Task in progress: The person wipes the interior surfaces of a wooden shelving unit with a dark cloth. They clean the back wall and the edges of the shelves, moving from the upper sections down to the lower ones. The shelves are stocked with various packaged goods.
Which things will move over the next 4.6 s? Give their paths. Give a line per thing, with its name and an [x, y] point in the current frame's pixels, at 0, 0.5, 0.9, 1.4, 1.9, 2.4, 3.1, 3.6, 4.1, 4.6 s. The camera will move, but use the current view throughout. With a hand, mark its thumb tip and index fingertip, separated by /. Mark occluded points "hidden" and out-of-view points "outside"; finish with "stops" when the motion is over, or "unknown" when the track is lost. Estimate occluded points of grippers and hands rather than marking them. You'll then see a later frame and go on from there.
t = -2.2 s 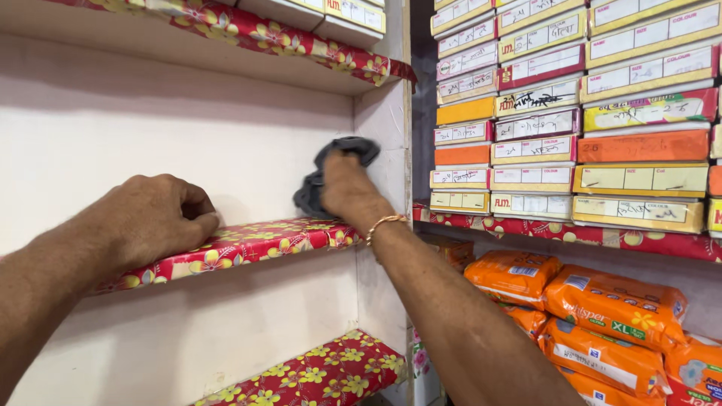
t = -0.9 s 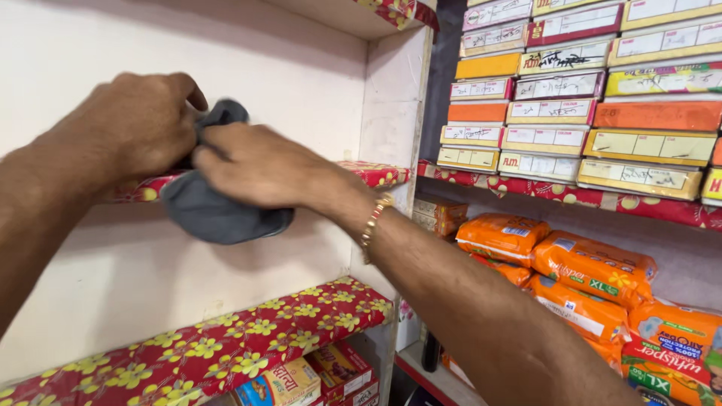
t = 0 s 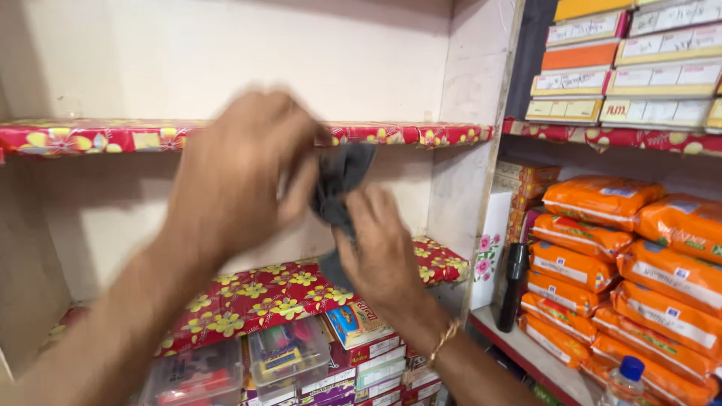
dark gray cloth: [338, 197] [316, 219] [300, 185] [384, 194] [419, 163] [421, 165] [306, 213] [290, 182] [212, 217] [193, 239]
left hand: [304, 159]/[309, 142] [286, 245]/[269, 204] [282, 223]/[297, 186] [357, 198]/[381, 171] [393, 202]/[401, 185] [383, 209]/[409, 193] [288, 221]/[290, 200] [186, 248]/[180, 205] [171, 259]/[175, 225] [168, 259]/[164, 214]
right hand: [340, 232]/[341, 204] [317, 196]/[305, 204] [385, 177]/[370, 192] [410, 187]/[408, 187] [420, 185]/[438, 170] [410, 192]/[429, 171] [354, 196]/[359, 172] [304, 184]/[303, 157] [234, 238]/[223, 214] [226, 248]/[204, 239]

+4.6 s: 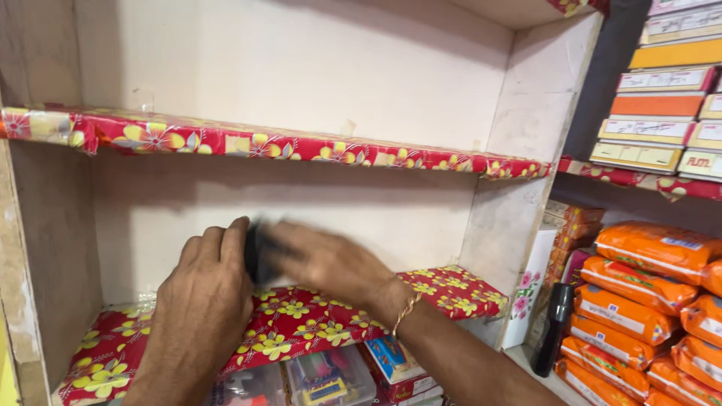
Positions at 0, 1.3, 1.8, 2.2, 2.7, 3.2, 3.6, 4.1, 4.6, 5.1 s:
dark gray cloth: [259, 250] [108, 271] [114, 250] [293, 246] [336, 186] [306, 323] [310, 312] [379, 282] [428, 240] [386, 202]
left hand: [235, 269]/[237, 222] [186, 258]/[167, 194] [254, 266]/[190, 196] [233, 265]/[227, 231] [252, 273]/[258, 242] [279, 296]/[294, 276] [285, 301]/[294, 289] [285, 293]/[294, 283] [293, 299]/[302, 282] [285, 305]/[295, 293]
right hand: [289, 263]/[270, 252] [162, 281]/[138, 233] [180, 297]/[148, 268] [323, 266]/[313, 259] [355, 218]/[355, 190] [340, 334]/[327, 314] [337, 328]/[321, 312] [383, 298]/[385, 297] [453, 239]/[446, 219] [409, 215]/[407, 173]

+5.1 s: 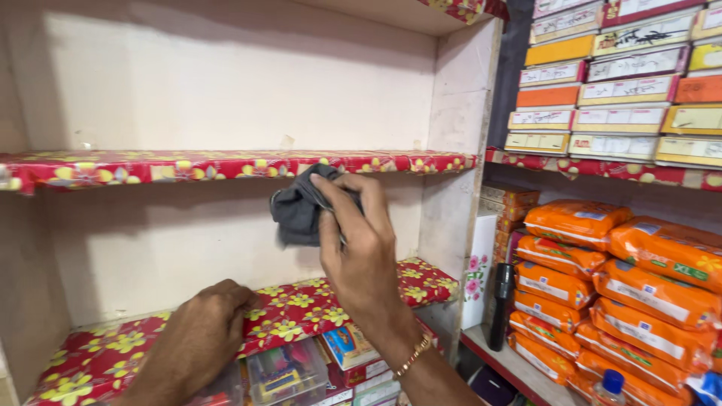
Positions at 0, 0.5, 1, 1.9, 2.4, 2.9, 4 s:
dark gray cloth: [305, 206] [219, 138] [342, 95] [315, 71] [293, 110] [313, 90] [285, 137]
left hand: [241, 310]/[251, 297] [196, 172]/[191, 135] [264, 155]/[255, 146] [277, 86]/[283, 59] [278, 115]/[277, 105] [298, 127]/[305, 104] [247, 138]/[264, 103]
right hand: [328, 216]/[319, 179] [224, 185]/[212, 142] [368, 82]/[375, 65] [333, 80]/[339, 40] [324, 111]/[323, 92] [340, 106]/[337, 77] [292, 161]/[303, 119]

